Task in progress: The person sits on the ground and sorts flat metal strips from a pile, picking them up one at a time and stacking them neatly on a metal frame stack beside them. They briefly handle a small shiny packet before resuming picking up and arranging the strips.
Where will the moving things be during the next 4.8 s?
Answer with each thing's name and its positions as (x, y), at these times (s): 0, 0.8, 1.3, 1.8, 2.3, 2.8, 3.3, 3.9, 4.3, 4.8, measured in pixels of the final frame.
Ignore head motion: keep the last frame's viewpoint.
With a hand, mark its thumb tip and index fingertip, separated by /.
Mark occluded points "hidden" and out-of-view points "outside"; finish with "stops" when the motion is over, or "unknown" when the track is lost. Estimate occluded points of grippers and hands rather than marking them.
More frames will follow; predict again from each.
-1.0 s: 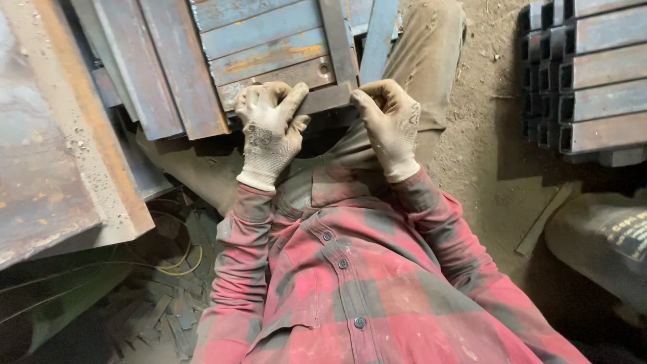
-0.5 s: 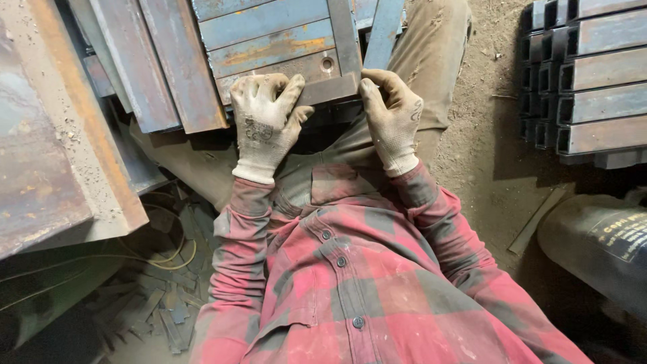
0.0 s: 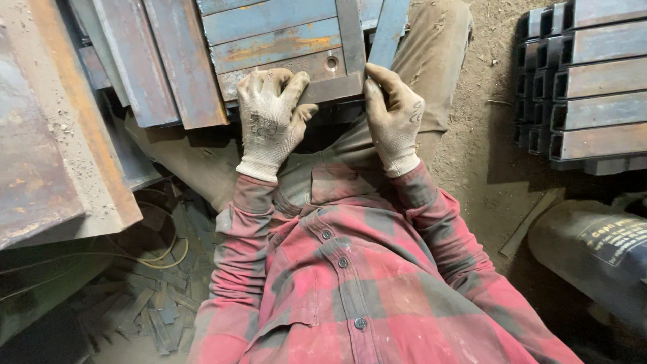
blue-grey flat metal strip: (388, 30) (393, 12) (400, 74) (380, 87) (383, 91) (384, 92) (384, 90) (387, 88) (391, 71) (387, 64)
left hand: (314, 108)/(304, 77) (305, 109)/(326, 72) (306, 105)/(323, 69) (308, 102)/(326, 69) stops
right hand: (371, 81)/(371, 66) (372, 44)/(385, 77) (403, 103)/(403, 134) (383, 120)/(387, 146) (387, 129)/(384, 146) (389, 129)/(392, 148) (388, 128)/(390, 149) (391, 127)/(395, 148) (391, 114)/(395, 137) (391, 107)/(400, 130)

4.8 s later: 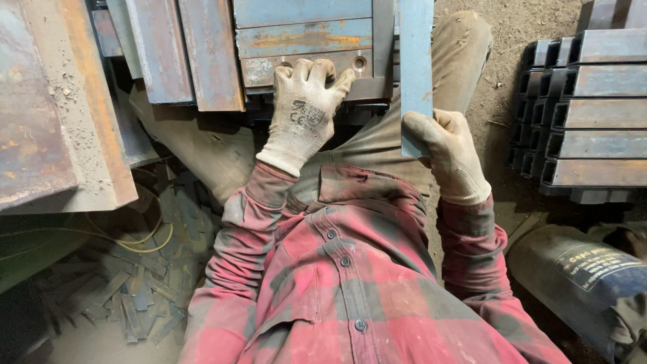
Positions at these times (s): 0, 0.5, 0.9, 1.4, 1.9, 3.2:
blue-grey flat metal strip: (417, 74) (416, 67) (416, 66) (418, 65) (425, 54) (414, 56)
right hand: (412, 116)/(417, 140) (414, 107)/(421, 132) (412, 108)/(418, 133) (415, 107)/(420, 131) (427, 81)/(410, 98) (417, 81)/(409, 86)

